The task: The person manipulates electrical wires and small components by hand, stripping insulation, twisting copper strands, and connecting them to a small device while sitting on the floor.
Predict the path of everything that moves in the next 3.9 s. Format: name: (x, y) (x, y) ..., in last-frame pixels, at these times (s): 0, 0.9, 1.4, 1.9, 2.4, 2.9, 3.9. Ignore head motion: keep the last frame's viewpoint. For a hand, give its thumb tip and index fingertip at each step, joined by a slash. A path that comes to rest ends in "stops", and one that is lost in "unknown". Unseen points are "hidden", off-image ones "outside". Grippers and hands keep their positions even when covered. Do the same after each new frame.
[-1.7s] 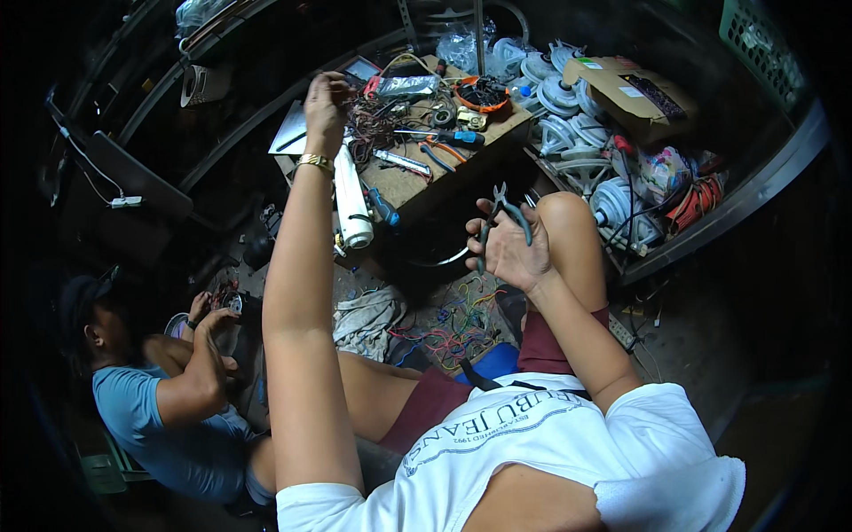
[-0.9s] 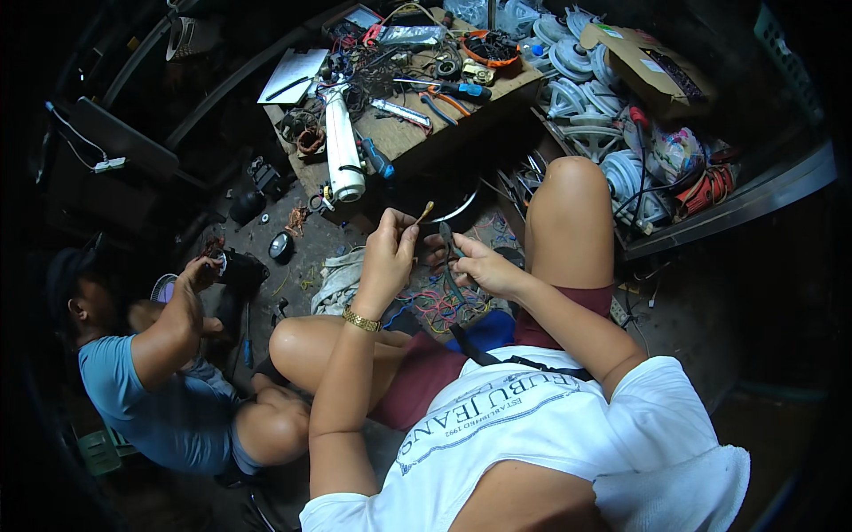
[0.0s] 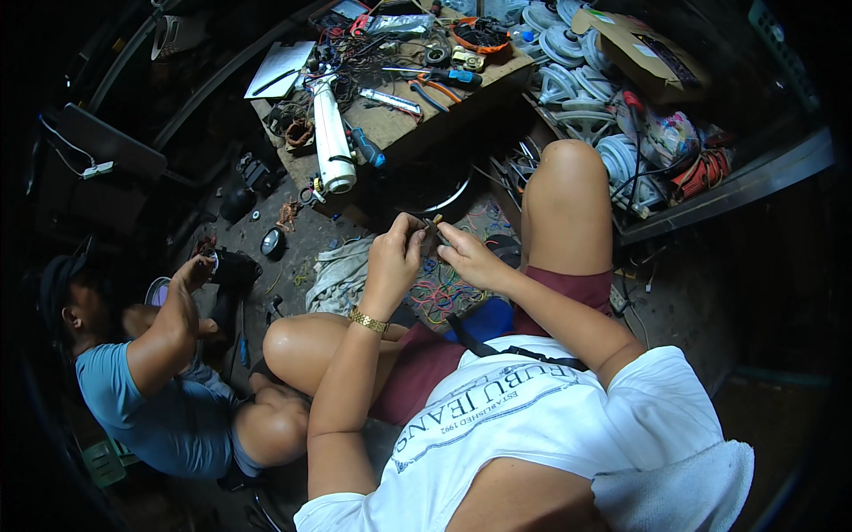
teal-handled cutting pliers: (435, 234) (456, 245) (404, 164) (384, 114) stops
reddish-brown insulated wire: (427, 223) (429, 224) (382, 201) (380, 189) (414, 182) (467, 158) (492, 222)
left hand: (423, 232)/(419, 230) (425, 224)/(430, 233) (378, 205)/(382, 199) (384, 190)/(377, 188) (410, 197)/(416, 196) (375, 228)/(384, 240) (372, 365)/(405, 400)
right hand: (440, 247)/(433, 240) (456, 239)/(448, 257) (417, 176)/(423, 175) (384, 185)/(394, 194) (429, 104)/(420, 118) (533, 47)/(529, 56) (550, 70)/(543, 72)

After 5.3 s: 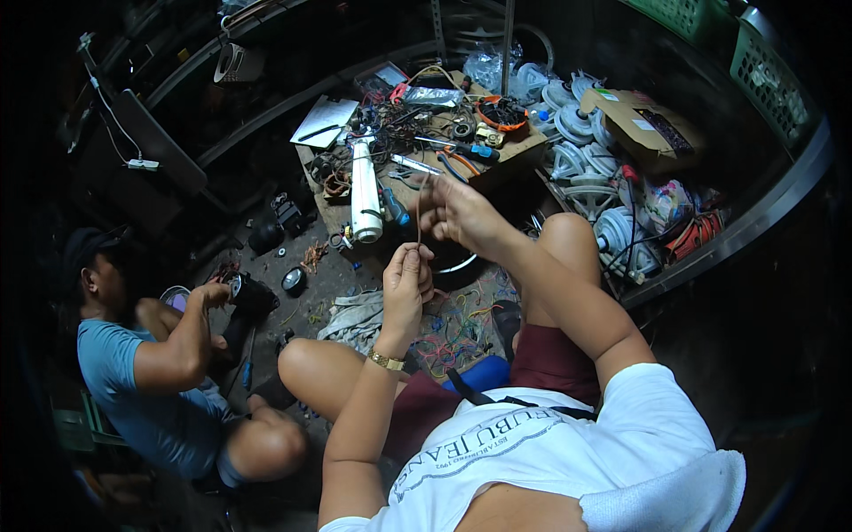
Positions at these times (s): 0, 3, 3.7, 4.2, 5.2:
reddish-brown insulated wire: (419, 226) (187, 342) (357, 199) (384, 225) (404, 221)
red-handled utility knife: (415, 165) (402, 172) (403, 206) (441, 229) (417, 248)
left hand: (416, 251)/(429, 256) (161, 457)/(131, 420) (345, 204)/(364, 198) (381, 235)/(384, 219) (394, 245)/(397, 247)
right hand: (435, 176)/(414, 185) (417, 171)/(419, 162) (417, 206)/(417, 203) (422, 201)/(412, 209) (404, 244)/(401, 235)

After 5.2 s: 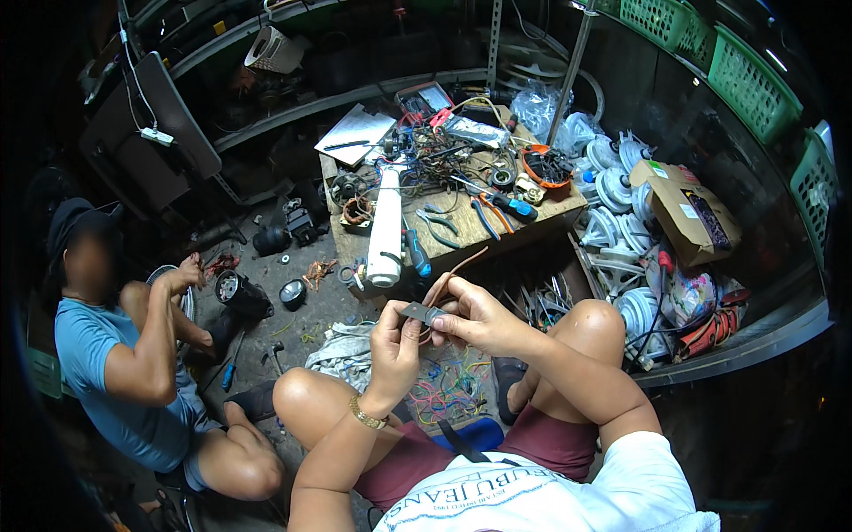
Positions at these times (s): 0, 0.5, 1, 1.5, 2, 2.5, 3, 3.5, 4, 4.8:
reddish-brown insulated wire: (437, 290) (439, 293) (438, 307) (441, 303) (448, 294) (444, 312) (445, 332) (449, 333) (452, 331) (448, 315)
red-handled utility knife: (445, 322) (449, 318) (460, 307) (470, 301) (507, 272) (464, 301) (455, 311) (459, 310) (464, 304) (484, 300)
left hand: (420, 315)/(422, 316) (421, 320)/(421, 321) (422, 324)/(424, 324) (425, 326)/(427, 328) (422, 329)/(426, 332) (433, 317)/(439, 319) (432, 312)/(440, 314) (436, 314)/(444, 312) (439, 319)/(443, 319) (436, 332)/(442, 334)
right hand: (433, 319)/(430, 305) (440, 313)/(435, 301) (451, 297)/(444, 286) (459, 286)/(450, 273) (501, 240)/(489, 224) (457, 287)/(446, 278) (447, 301)/(441, 290) (448, 302)/(442, 290) (456, 296)/(451, 286) (475, 288)/(467, 281)

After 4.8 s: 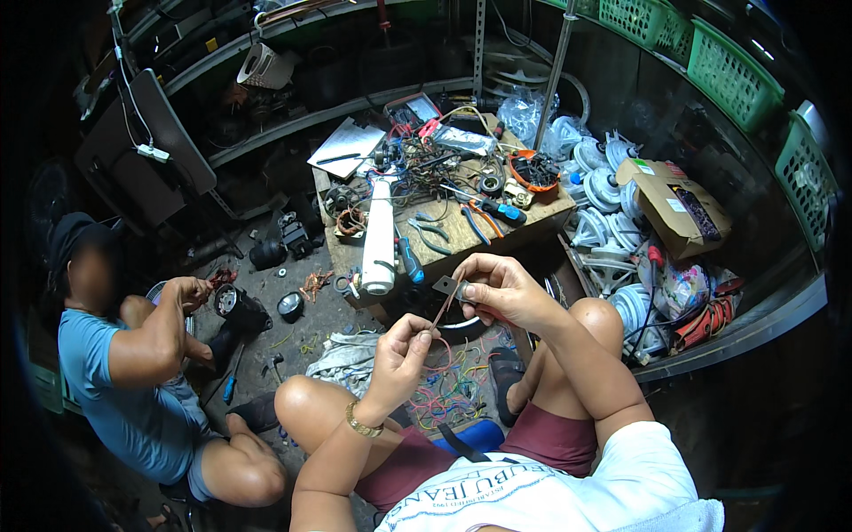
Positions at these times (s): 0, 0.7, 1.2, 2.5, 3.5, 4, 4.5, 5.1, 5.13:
reddish-brown insulated wire: (439, 317) (431, 312) (451, 310) (448, 325) (448, 329) (432, 293) (420, 308) (427, 287) (427, 291)
red-handled utility knife: (474, 301) (526, 286) (500, 286) (485, 324) (464, 299) (467, 306) (465, 289) (465, 311) (469, 308)
left hand: (429, 334)/(435, 336) (418, 335)/(422, 337) (439, 322)/(444, 323) (435, 306)/(432, 300) (428, 294)/(429, 296) (407, 290)/(413, 293) (391, 287)/(398, 287) (419, 282)/(425, 275) (414, 280)/(423, 276)
right hand: (464, 289)/(457, 283) (509, 261)/(491, 260) (469, 295)/(468, 297) (449, 295)/(446, 303) (439, 306)/(445, 292) (446, 283)/(446, 279) (436, 290)/(435, 279) (450, 266)/(446, 273) (454, 261)/(448, 269)

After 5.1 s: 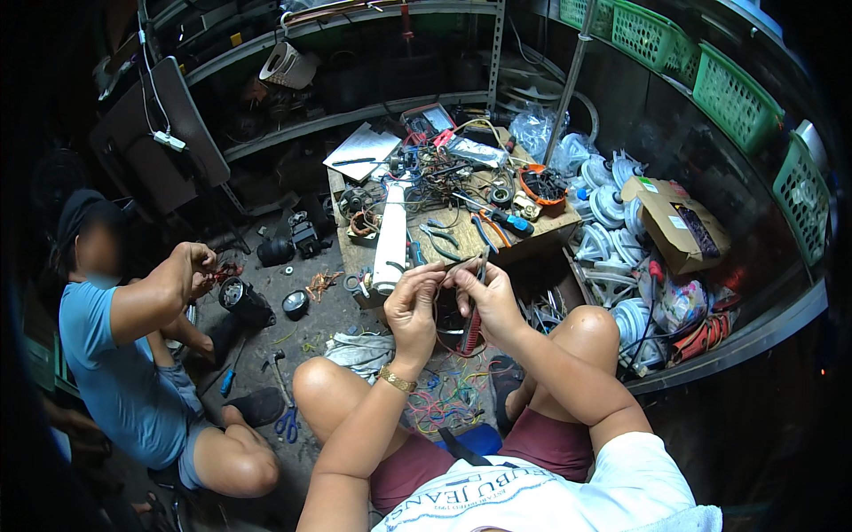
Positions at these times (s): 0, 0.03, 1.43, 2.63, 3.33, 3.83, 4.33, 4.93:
reddish-brown insulated wire: (441, 286) (440, 289) (426, 328) (456, 290) (426, 275) (444, 292) (430, 278) (459, 280)
red-handled utility knife: (475, 311) (478, 308) hidden (480, 306) (475, 286) (474, 320) (479, 305) (457, 308)
left hand: (434, 280)/(439, 274) (429, 278)/(437, 275) (394, 275)/(400, 276) (442, 301)/(449, 299) (405, 289)/(412, 284) (426, 294)/(436, 289) (409, 289)/(409, 295) (426, 301)/(426, 301)
right hand: (463, 267)/(459, 274) (467, 263)/(461, 271) (460, 264)/(465, 261) (473, 241)/(467, 249) (452, 272)/(452, 260) (468, 265)/(462, 276) (466, 285)/(458, 282) (441, 295)/(435, 291)

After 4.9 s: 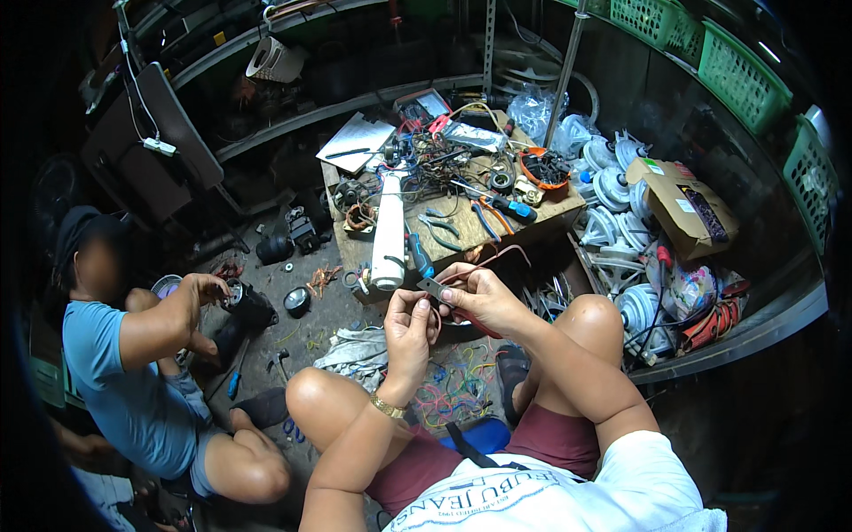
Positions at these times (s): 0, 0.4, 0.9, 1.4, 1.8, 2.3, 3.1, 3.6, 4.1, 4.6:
reddish-brown insulated wire: (459, 275) (456, 276) (448, 277) (439, 302) (444, 299) (449, 296) (430, 301) (426, 308) (389, 304) (473, 291)
red-handled utility knife: (458, 305) (447, 305) (453, 301) (462, 297) (476, 294) (499, 294) (505, 285) (444, 303) (453, 336) (513, 289)
left hand: (425, 299)/(425, 299) (428, 305)/(426, 308) (430, 310)/(429, 312) (433, 316)/(431, 319) (434, 322)/(430, 326) (428, 335)/(426, 339) (418, 306)/(422, 305) (417, 284)/(429, 283) (328, 265)/(342, 263) (434, 307)/(452, 296)
right hand: (440, 292)/(434, 288) (435, 300)/(430, 292) (443, 294)/(438, 287) (450, 290)/(447, 283) (459, 282)/(455, 277) (472, 266)/(467, 262) (474, 269)/(472, 270) (430, 303)/(432, 292) (429, 331)/(428, 329) (491, 240)/(483, 246)

